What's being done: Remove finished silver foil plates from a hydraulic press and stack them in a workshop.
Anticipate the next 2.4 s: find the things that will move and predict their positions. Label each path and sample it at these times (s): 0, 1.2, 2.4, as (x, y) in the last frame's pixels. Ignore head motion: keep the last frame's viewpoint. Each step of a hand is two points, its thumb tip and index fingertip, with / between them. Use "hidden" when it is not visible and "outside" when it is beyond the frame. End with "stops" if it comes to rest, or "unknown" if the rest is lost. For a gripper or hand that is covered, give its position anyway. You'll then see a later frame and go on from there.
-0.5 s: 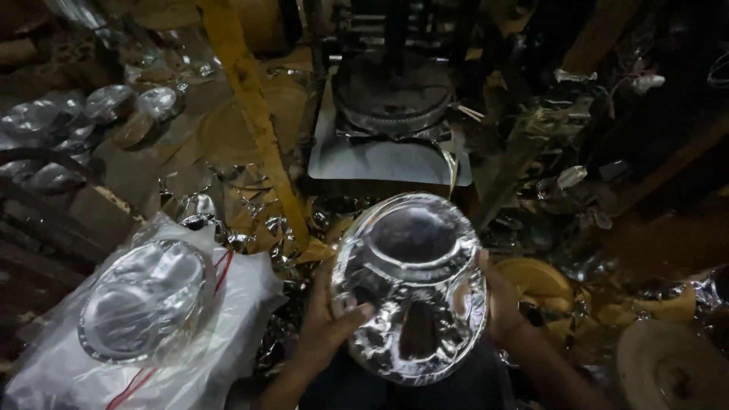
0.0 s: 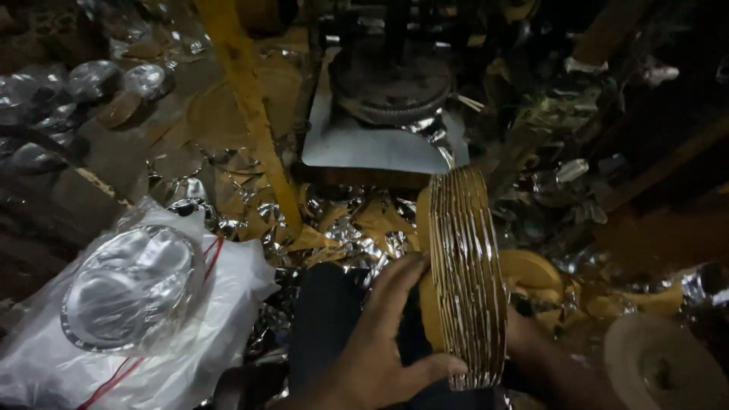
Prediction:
stack of silver foil plates: (461, 279) (452, 281) (385, 306)
left hand: (462, 371)/(425, 258) (452, 362)/(436, 322) (329, 314)/(315, 291)
right hand: (470, 311)/(457, 307) (466, 330)/(443, 326) (433, 275)/(435, 283)

